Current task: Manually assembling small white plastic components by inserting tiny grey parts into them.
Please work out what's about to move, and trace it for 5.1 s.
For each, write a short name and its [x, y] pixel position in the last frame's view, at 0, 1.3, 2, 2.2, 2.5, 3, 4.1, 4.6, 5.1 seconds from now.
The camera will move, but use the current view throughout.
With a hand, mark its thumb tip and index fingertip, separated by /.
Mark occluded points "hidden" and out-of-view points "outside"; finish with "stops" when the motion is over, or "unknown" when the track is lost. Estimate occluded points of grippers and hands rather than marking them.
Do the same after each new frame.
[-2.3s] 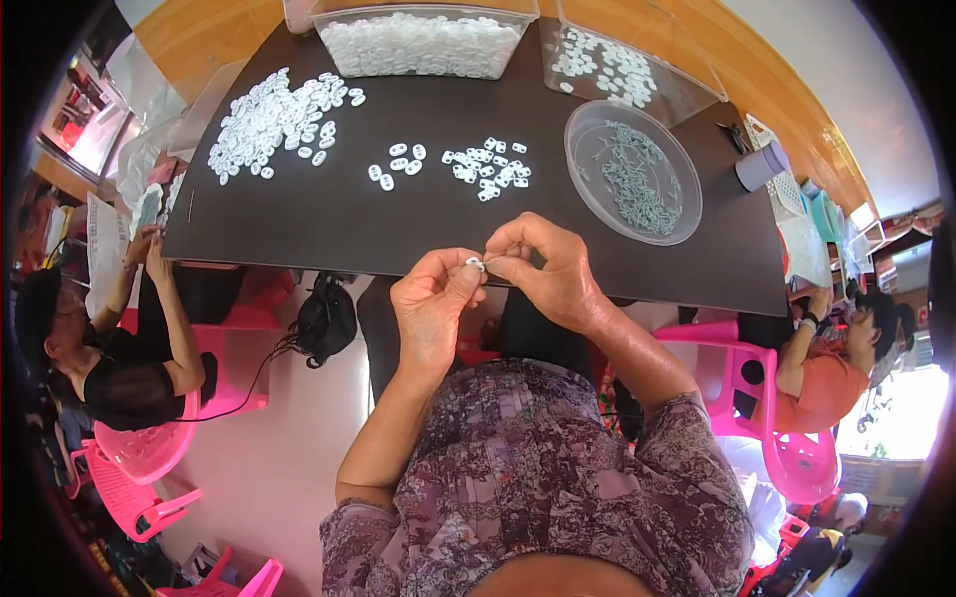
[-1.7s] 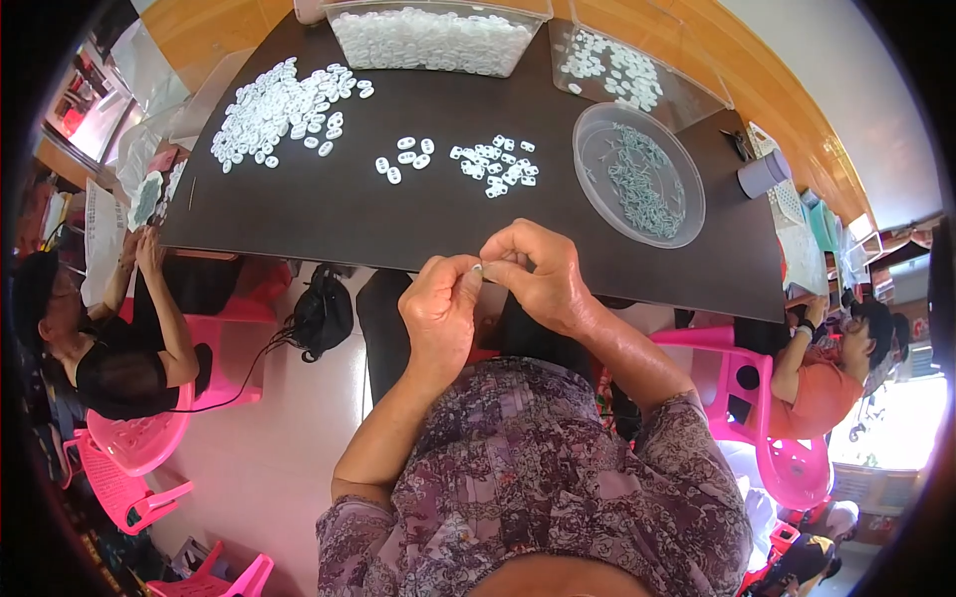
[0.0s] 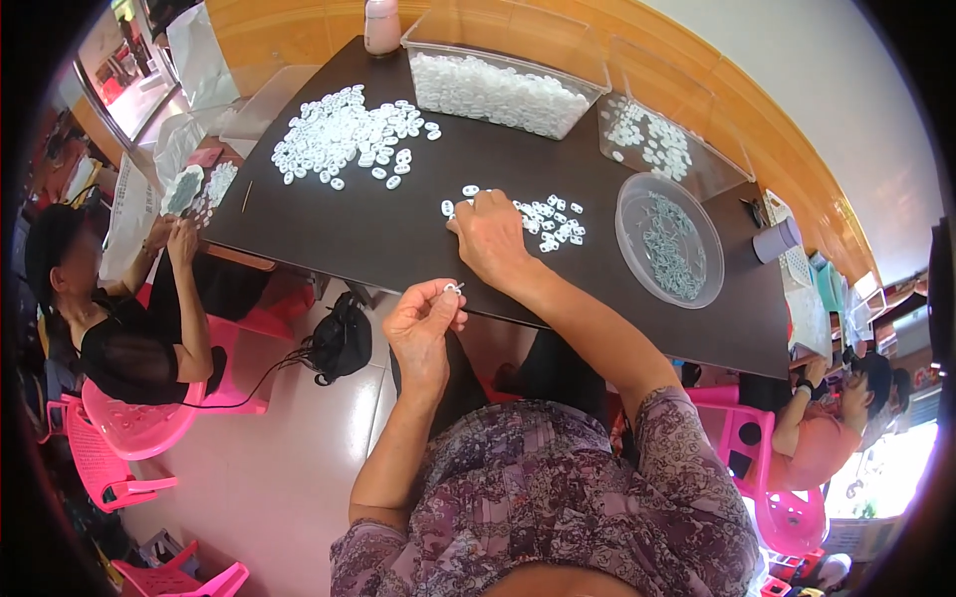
white two-hole plastic insert: hidden [475, 288] [485, 289] [493, 294] [495, 298] [494, 301] [489, 302] [494, 300] [500, 300]
white oval plastic shell: hidden [498, 292] [514, 284] [517, 283] [517, 289] [512, 290] stops
tiny grey pin: hidden [486, 283] [494, 286] [503, 291] [504, 295] [503, 299] hidden hidden hidden
right hand: [455, 225]/[464, 220] [501, 290]/[499, 282] [516, 284]/[511, 276] [520, 282]/[516, 276] [521, 279]/[515, 282] [515, 284]/[511, 285] [513, 285]/[507, 286] [511, 291]/[505, 290] [511, 306]/[507, 288]

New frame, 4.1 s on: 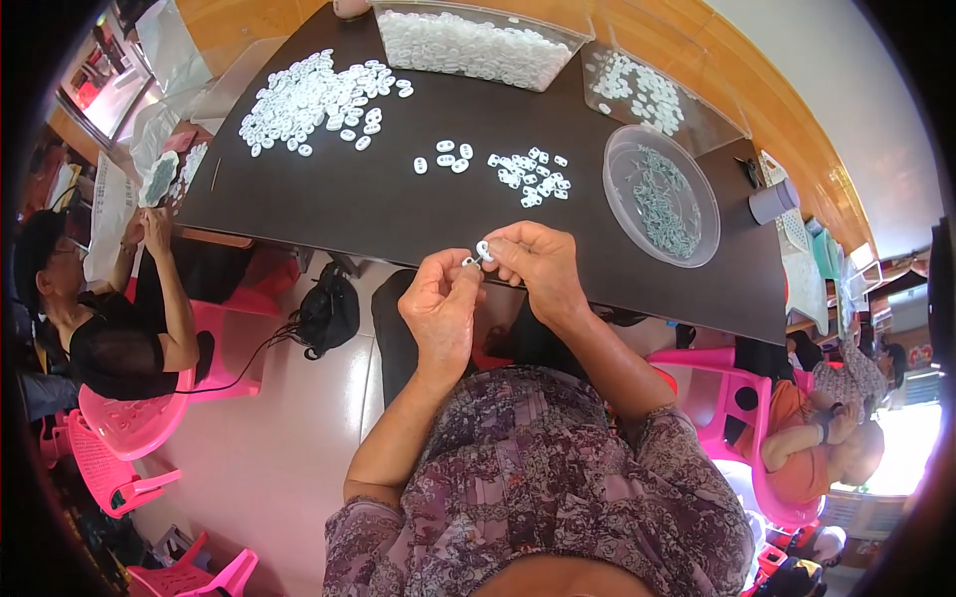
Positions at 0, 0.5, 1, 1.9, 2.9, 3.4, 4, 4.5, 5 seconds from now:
white two-hole plastic insert: [469, 263] [474, 260] [481, 260] [488, 267] [487, 277] [486, 282] [488, 290] [488, 292] [491, 297]
white oval plastic shell: [484, 249] [478, 253] [483, 255] [490, 263] [487, 271] [486, 276] [488, 286] [489, 288] [491, 293]
left hand: [471, 266]/[469, 256] [473, 263]/[473, 251] [473, 259]/[477, 249] [478, 265]/[477, 250] [473, 272]/[477, 259] [468, 279]/[475, 265] [473, 289]/[477, 273] [473, 289]/[479, 275] [477, 296]/[480, 280]
right hand: [494, 243]/[488, 244] [492, 250]/[486, 250] [493, 267]/[488, 247] [497, 276]/[498, 250] [488, 288]/[494, 262] [484, 290]/[497, 262] [486, 300]/[499, 275] stops

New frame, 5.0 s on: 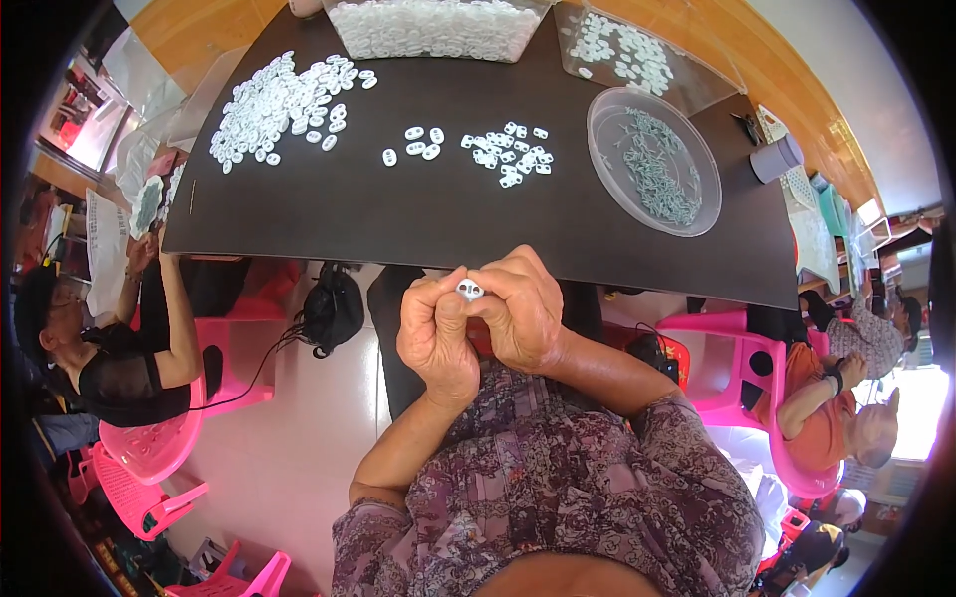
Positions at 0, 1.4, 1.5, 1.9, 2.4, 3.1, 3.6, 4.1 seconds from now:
white two-hole plastic insert: hidden hidden hidden hidden hidden [474, 174] [474, 207] [463, 215]
left hand: [453, 293]/[456, 274] [462, 197]/[464, 183] [466, 189]/[469, 173] [472, 174]/[481, 169] [484, 182]/[487, 170] [471, 176]/[467, 176] [474, 203]/[475, 201] [462, 214]/[465, 208]
right hand: [466, 301]/[477, 273] [669, 15]/[672, 4] [662, 21]/[664, 9] [617, 120]/[616, 113] [544, 190]/[542, 182] [525, 196]/[526, 190] [489, 210]/[486, 204] [488, 227]/[476, 215]

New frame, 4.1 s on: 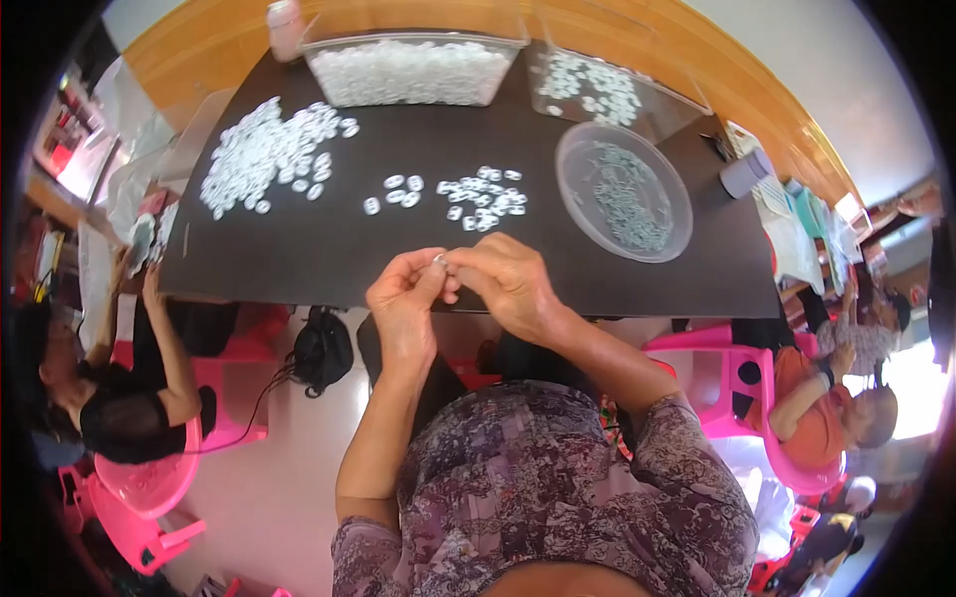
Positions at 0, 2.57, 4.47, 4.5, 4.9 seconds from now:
white two-hole plastic insert: [441, 260] hidden [457, 292] stops
right hand: [464, 270]/[452, 260] [592, 211]/[591, 206] [477, 293]/[473, 287] [477, 293]/[472, 287] [467, 298]/[466, 286]

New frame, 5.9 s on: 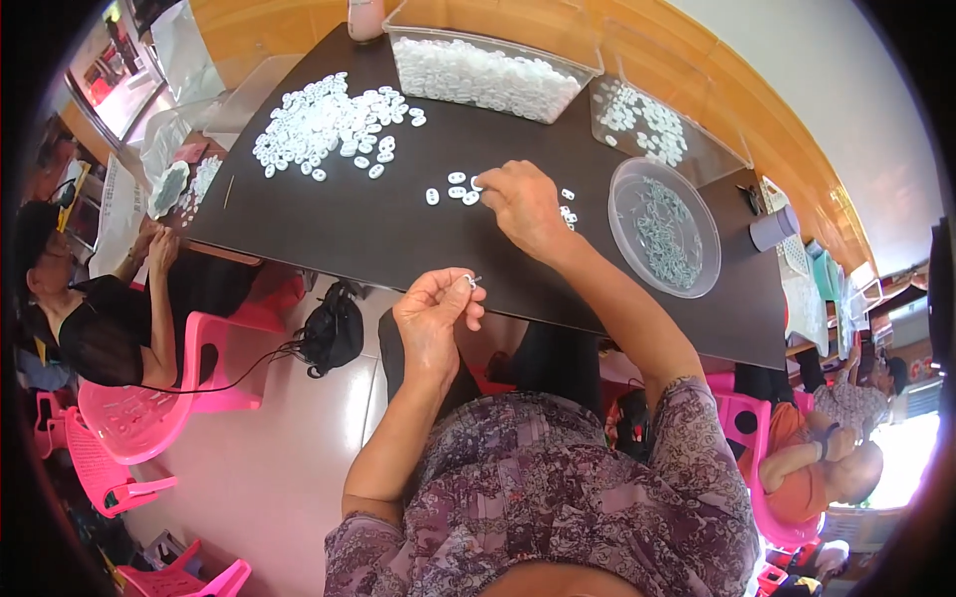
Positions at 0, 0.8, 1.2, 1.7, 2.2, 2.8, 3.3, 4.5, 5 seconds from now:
white oval plastic shell: [471, 197] [482, 245] [489, 268] [490, 274] [485, 275] [484, 279] [481, 279] [478, 283] [488, 282]
right hand: [485, 196]/[483, 189] [487, 243]/[478, 232] [497, 271]/[486, 258] [499, 276]/[487, 264] [494, 277]/[484, 265] [493, 280]/[482, 269] [491, 279]/[481, 269] [488, 287]/[481, 273] [497, 295]/[491, 267]

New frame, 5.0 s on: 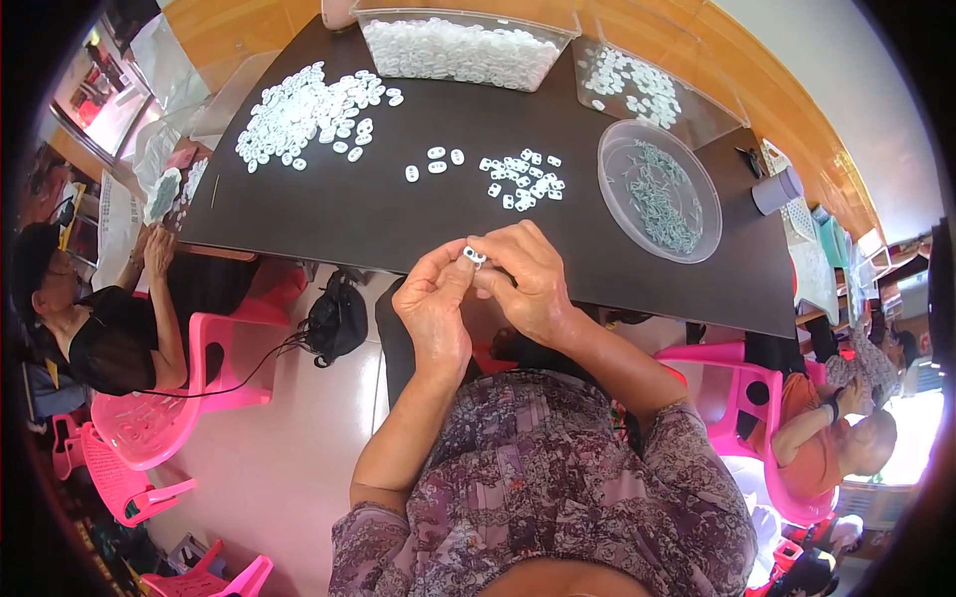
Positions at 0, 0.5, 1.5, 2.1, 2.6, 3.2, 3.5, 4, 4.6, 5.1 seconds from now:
white two-hole plastic insert: [474, 261] [491, 267] [495, 271] [495, 273] [496, 282] [489, 281] [478, 272] [501, 250] hidden hidden
white oval plastic shell: [474, 255] [492, 261] [496, 265] [496, 268] [496, 277] [489, 278] [478, 271] [501, 248] hidden hidden
left hand: [461, 255]/[464, 241] [479, 260]/[481, 248] [480, 268]/[483, 257] [480, 269]/[482, 253] [479, 285]/[482, 266] [475, 283]/[483, 272] [465, 273]/[471, 264] [472, 259]/[473, 241] [487, 194]/[487, 183] [487, 197]/[481, 193]
right hand: [485, 269]/[477, 240] [497, 279]/[499, 256] [499, 280]/[505, 250] [494, 287]/[506, 258] [493, 290]/[503, 270] [484, 281]/[495, 268] [474, 274]/[486, 260] [513, 252]/[516, 236] [657, 71]/[660, 60] [629, 182]/[627, 180]

